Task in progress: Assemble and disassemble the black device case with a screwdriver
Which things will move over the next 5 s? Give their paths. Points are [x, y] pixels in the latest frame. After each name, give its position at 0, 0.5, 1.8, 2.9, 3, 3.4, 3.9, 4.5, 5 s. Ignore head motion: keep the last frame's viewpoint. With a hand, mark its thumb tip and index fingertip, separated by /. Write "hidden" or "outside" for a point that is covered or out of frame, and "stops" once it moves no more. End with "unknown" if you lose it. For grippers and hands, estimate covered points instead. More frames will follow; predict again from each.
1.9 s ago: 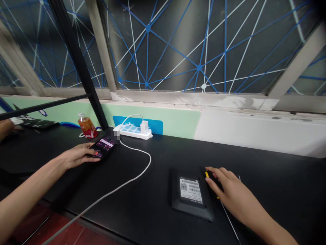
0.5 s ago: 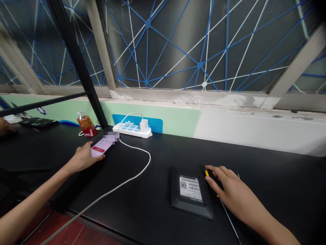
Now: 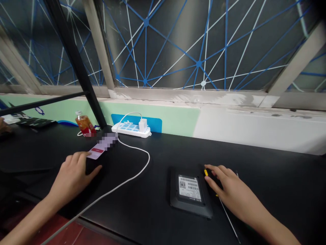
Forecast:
yellow and black screwdriver: [217, 195] [217, 195] [231, 170] [221, 168] [221, 168] [220, 169] [220, 170] [227, 170] [217, 185]
left hand: [100, 165]/[92, 157] outside/[185, 231] [186, 224]/[190, 173] [184, 218]/[190, 175] [184, 217]/[190, 175] [184, 218]/[190, 175] [184, 219]/[190, 176] [183, 217]/[189, 174] [181, 210]/[187, 171]
right hand: [207, 176]/[205, 167] [208, 175]/[205, 166] [238, 154]/[242, 145] [229, 156]/[238, 144] [229, 156]/[238, 144] [226, 157]/[234, 143] [225, 158]/[234, 143] [235, 156]/[245, 143] [211, 164]/[211, 159]

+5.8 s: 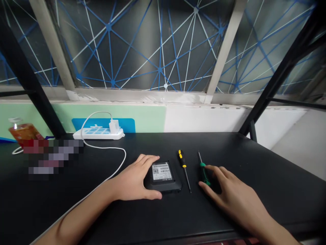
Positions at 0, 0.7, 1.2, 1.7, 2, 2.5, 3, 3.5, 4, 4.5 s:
green and black screwdriver: [204, 171] [202, 129] [195, 148] [195, 151] [194, 151] [194, 153] [186, 155] [209, 172] [216, 152] [198, 146]
left hand: [160, 197]/[160, 158] [160, 198]/[160, 157] [157, 192]/[157, 156] [157, 192]/[157, 156] [157, 192]/[157, 156] [157, 193]/[157, 155] [158, 192]/[158, 155] [157, 192]/[157, 155] [154, 192]/[156, 154] [149, 194]/[155, 154]
right hand: [203, 181]/[205, 170] [211, 125]/[214, 128] [201, 138]/[201, 140] [200, 139]/[196, 138] [201, 140]/[197, 137] [199, 146]/[197, 140] [190, 151]/[188, 143] [222, 173]/[217, 165] [232, 151]/[227, 145] [208, 138]/[203, 133]

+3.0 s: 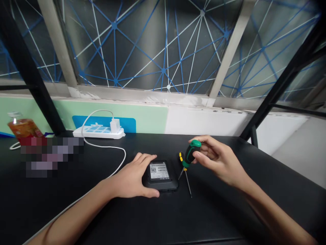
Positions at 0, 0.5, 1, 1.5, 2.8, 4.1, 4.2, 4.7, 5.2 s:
green and black screwdriver: [188, 158] [211, 177] [219, 156] [198, 148] [186, 149] [201, 157] [204, 163] [216, 163] [211, 162]
left hand: [158, 195]/[159, 157] [157, 195]/[158, 156] [154, 195]/[157, 156] [149, 197]/[156, 156] [152, 199]/[157, 156] [150, 199]/[156, 157] [150, 200]/[156, 157] [151, 197]/[159, 158] [155, 197]/[160, 159]
right hand: [193, 154]/[191, 146] [224, 178]/[219, 170] [235, 155]/[229, 150] [211, 141]/[206, 136] [195, 145]/[194, 138] [213, 157]/[212, 152] [217, 164]/[216, 160] [219, 169]/[230, 174] [211, 171]/[216, 171]

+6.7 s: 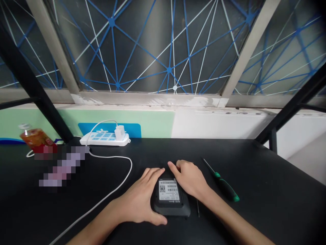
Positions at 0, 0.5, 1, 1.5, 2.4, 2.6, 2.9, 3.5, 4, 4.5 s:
black device case cover: [170, 195] [170, 192] [169, 194] [170, 194] [168, 195] [168, 195] [168, 194] [168, 192] [170, 191] [175, 180]
left hand: [161, 223]/[165, 169] [164, 222]/[166, 170] [162, 222]/[167, 174] [167, 227]/[168, 175] [163, 222]/[167, 171] [163, 221]/[167, 172] [162, 220]/[166, 173] [162, 217]/[165, 171] [168, 221]/[169, 168] [172, 201]/[169, 156]
right hand: [171, 161]/[178, 175] [174, 186]/[172, 171] [184, 227]/[171, 173] [184, 224]/[172, 171] [182, 231]/[172, 170] [183, 230]/[171, 170] [182, 226]/[172, 168] [182, 224]/[173, 166] [182, 221]/[178, 163] [183, 207]/[185, 156]

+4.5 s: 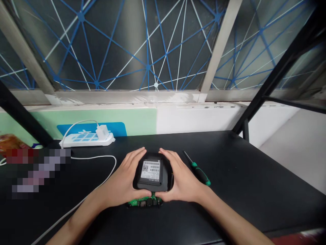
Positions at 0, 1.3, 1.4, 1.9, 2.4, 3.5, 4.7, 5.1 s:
black device case cover: [152, 173] [160, 169] [160, 169] [152, 166] [151, 164] [152, 161] [141, 153] [152, 170]
yellow and black screwdriver: [169, 160] [169, 160] [169, 160] [169, 160] [169, 160] [169, 160] [169, 160] [175, 173]
left hand: [149, 192]/[147, 152] [157, 191]/[164, 151] [157, 190]/[165, 150] [154, 187]/[153, 143] [154, 185]/[147, 141] [149, 173]/[148, 148] [140, 167]/[139, 141] [149, 192]/[152, 156]
right hand: [159, 196]/[161, 150] [164, 190]/[165, 148] [164, 191]/[166, 148] [155, 197]/[160, 143] [155, 190]/[159, 143] [156, 178]/[164, 144] [167, 156]/[171, 151] [171, 161]/[173, 157]

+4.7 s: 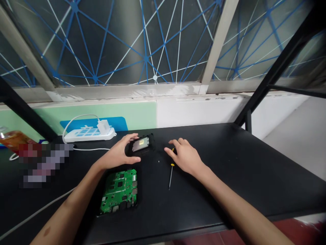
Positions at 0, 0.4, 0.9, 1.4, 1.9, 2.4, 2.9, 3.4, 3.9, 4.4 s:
black device case cover: [141, 145] [152, 161] [161, 183] stops
yellow and black screwdriver: [172, 165] [173, 163] [180, 159] [178, 160] [172, 156] [169, 161] [170, 161] [169, 162] stops
left hand: [140, 158]/[139, 134] [149, 181]/[151, 147] [161, 209]/[161, 165] [164, 212]/[160, 161] stops
right hand: [166, 148]/[171, 144] [170, 153]/[173, 149] [175, 149]/[172, 143] [171, 148]/[170, 141] [176, 141]/[181, 126] [172, 143]/[176, 129] stops

